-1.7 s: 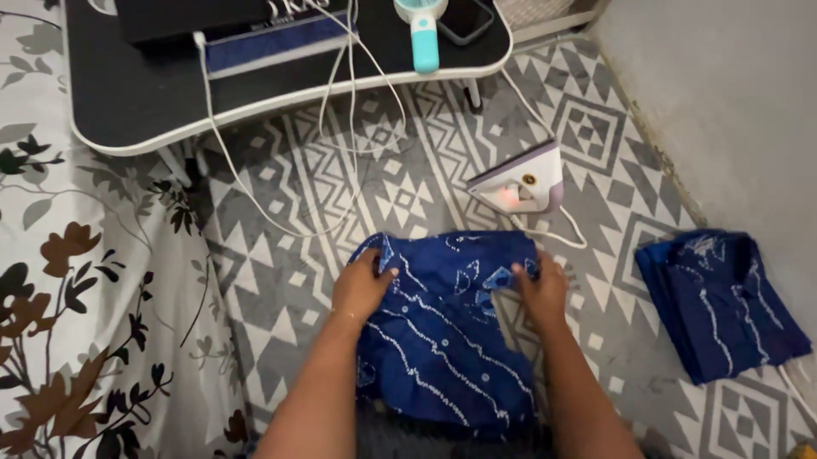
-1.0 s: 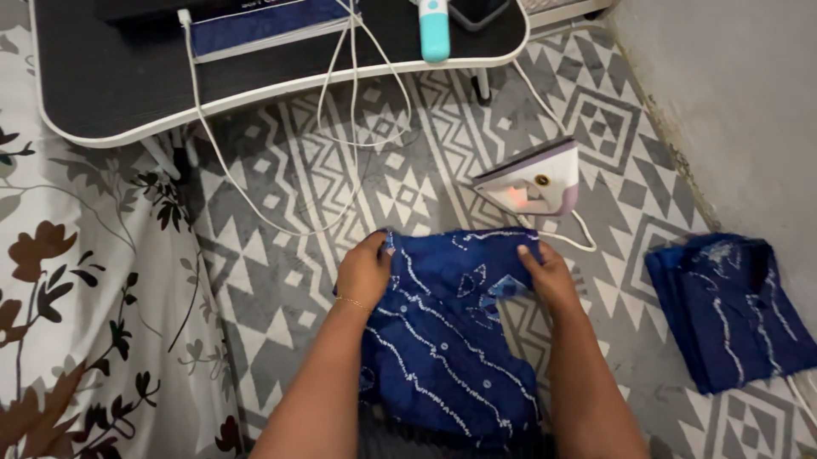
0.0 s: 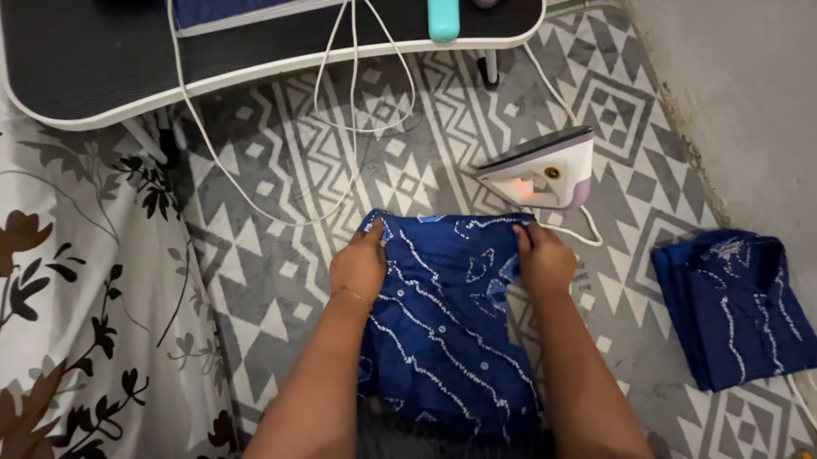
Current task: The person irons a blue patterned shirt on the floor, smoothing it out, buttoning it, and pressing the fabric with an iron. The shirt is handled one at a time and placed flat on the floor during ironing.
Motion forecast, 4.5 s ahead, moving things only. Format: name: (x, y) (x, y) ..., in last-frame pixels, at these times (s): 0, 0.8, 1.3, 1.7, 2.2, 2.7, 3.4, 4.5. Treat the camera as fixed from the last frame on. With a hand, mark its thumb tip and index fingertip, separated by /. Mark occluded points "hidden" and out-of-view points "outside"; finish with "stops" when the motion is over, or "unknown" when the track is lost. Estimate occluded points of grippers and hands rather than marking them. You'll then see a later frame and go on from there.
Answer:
blue patterned button-up shirt: (440, 316) (445, 333) (415, 307) (409, 416) outside (445, 440) (366, 280) (370, 280)
left hand: (378, 244)/(379, 219) (461, 271)/(459, 260) (499, 355)/(466, 350) (555, 415)/(520, 366) outside/(552, 458) (231, 379)/(264, 321) (305, 326)/(320, 291) (337, 324)/(316, 279)
right hand: (516, 229)/(529, 230) (533, 247)/(543, 249) (530, 297)/(537, 283) (594, 368)/(610, 337) outside (729, 357)/(737, 313) (537, 322)/(528, 310) (513, 326)/(512, 313)

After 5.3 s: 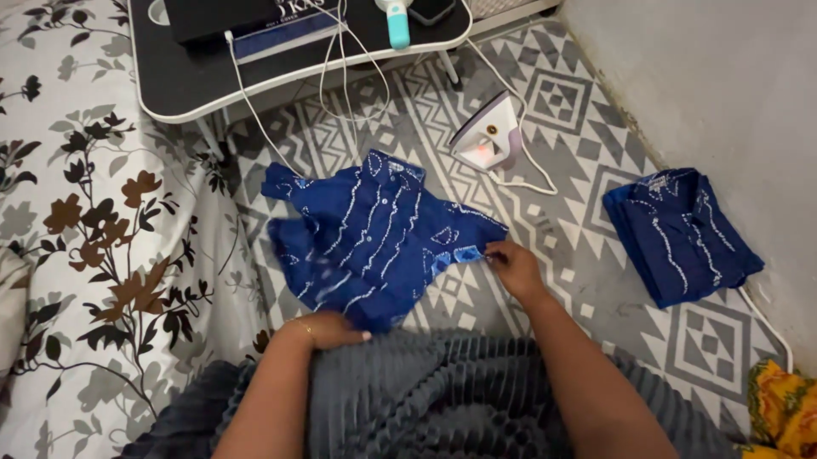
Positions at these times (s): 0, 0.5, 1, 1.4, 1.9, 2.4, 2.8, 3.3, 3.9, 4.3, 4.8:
blue patterned button-up shirt: (366, 240) (360, 229) (396, 234) (397, 226) (368, 218) (372, 216) (368, 215) (373, 215) (378, 219) (383, 217) (376, 223)
left hand: (365, 336)/(349, 328) (439, 243)/(437, 230) (435, 176)/(413, 169) (421, 162)/(423, 155) (416, 168)/(418, 162) (420, 164)/(427, 159) (420, 171)/(431, 147) (452, 182)/(446, 176) (467, 226)/(465, 190) (482, 240)/(489, 203) (488, 238)/(499, 208)
right hand: (490, 260)/(489, 249) (494, 257)/(493, 251) (492, 221)/(505, 226) (516, 215)/(519, 218) (517, 218)/(521, 215) (517, 219)/(524, 214) (521, 220)/(530, 212) (518, 234)/(526, 241) (504, 244)/(506, 239) (515, 232)/(517, 227) (520, 191)/(543, 177)

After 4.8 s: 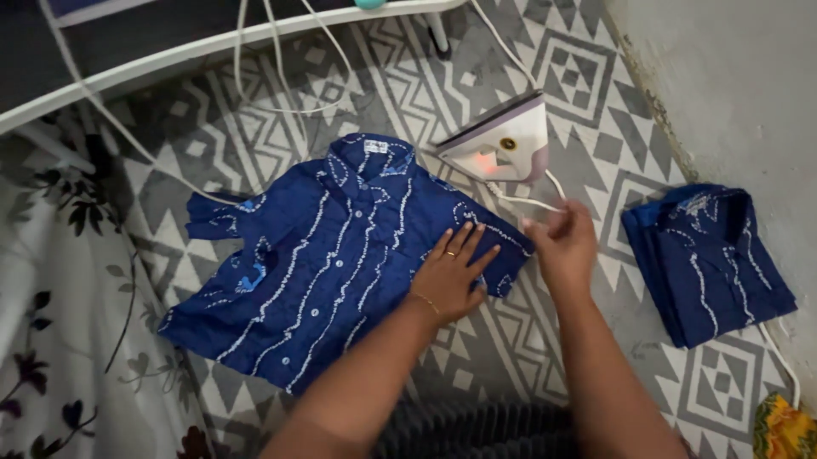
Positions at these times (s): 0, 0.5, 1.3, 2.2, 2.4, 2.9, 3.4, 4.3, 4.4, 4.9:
white and purple iron: (502, 145) (487, 146) (470, 287) (458, 236) (452, 211) (515, 242) (455, 207) (478, 275) (478, 286) (453, 268)
left hand: (482, 286)/(496, 246) (516, 405)/(518, 342) (428, 334)/(409, 316) (428, 332)/(413, 302) (431, 332)/(415, 297) (442, 338)/(430, 311) (444, 334)/(426, 301) (445, 344)/(424, 314) (444, 344)/(424, 317) (444, 348)/(424, 321)
right hand: (524, 222)/(554, 204) (496, 179)/(514, 163) (476, 300)/(504, 281) (451, 233)/(485, 217) (444, 208)/(481, 201) (504, 232)/(541, 229) (450, 205)/(484, 200) (480, 279)/(511, 256) (480, 296)/(515, 273) (455, 268)/(485, 246)

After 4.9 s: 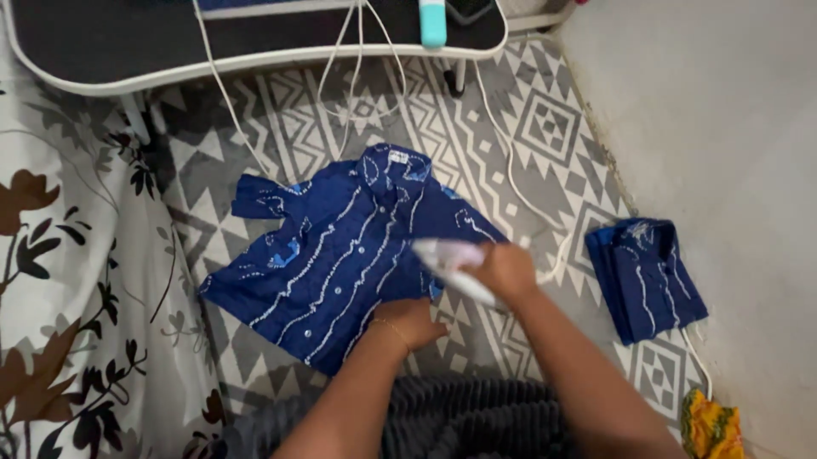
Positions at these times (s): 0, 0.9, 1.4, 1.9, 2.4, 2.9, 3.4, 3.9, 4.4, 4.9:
white and purple iron: (457, 265) (446, 227) (467, 231) (479, 283) (509, 237) (488, 234) (468, 206) (497, 229) (471, 275) (509, 194)
left hand: (449, 330)/(428, 310) (446, 329)/(423, 310) (445, 329)/(427, 309) (448, 335)/(424, 314) (447, 335)/(425, 314) (446, 332)/(425, 311) (446, 334)/(427, 315) (447, 335)/(437, 322) (451, 340)/(440, 322) (451, 333)/(430, 328)
right hand: (459, 265)/(484, 250) (443, 226)/(469, 217) (467, 228)/(492, 219) (477, 291)/(506, 279) (504, 243)/(529, 238) (480, 232)/(509, 225) (459, 204)/(491, 200) (488, 225)/(519, 226) (474, 282)/(499, 272) (506, 195)/(537, 193)

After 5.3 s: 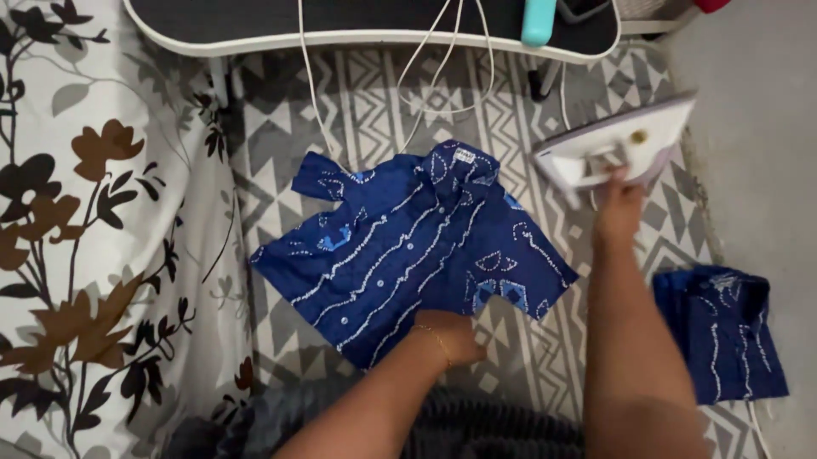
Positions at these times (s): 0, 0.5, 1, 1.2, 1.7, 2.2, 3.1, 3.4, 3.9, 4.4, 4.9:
blue patterned button-up shirt: (402, 252) (402, 252) (396, 262) (387, 268) outside outside (629, 392) (620, 413) (483, 301) (451, 230) (446, 224)
white and purple iron: (620, 149) (588, 162) (579, 169) stops
left hand: (484, 352)/(469, 337) (482, 349)/(468, 337) (493, 335)/(483, 285) (513, 338)/(529, 256) outside outside unknown
right hand: (623, 169)/(621, 170) (576, 193)/(595, 186) (551, 268)/(559, 266) (555, 339)/(554, 321) outside outside outside outside (705, 358)/(671, 348) (616, 318)/(615, 334) (562, 318)/(558, 328)

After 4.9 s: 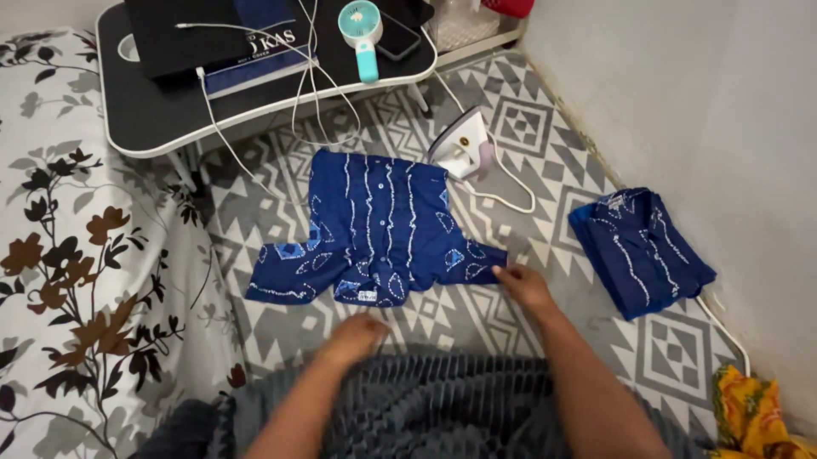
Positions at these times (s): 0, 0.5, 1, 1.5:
left hand: (378, 327)/(373, 318) (387, 276)/(375, 272) (409, 300)/(397, 293) (417, 302)/(399, 292)
right hand: (497, 270)/(502, 282) (491, 271)/(499, 247) (483, 278)/(485, 258) (502, 276)/(491, 272)

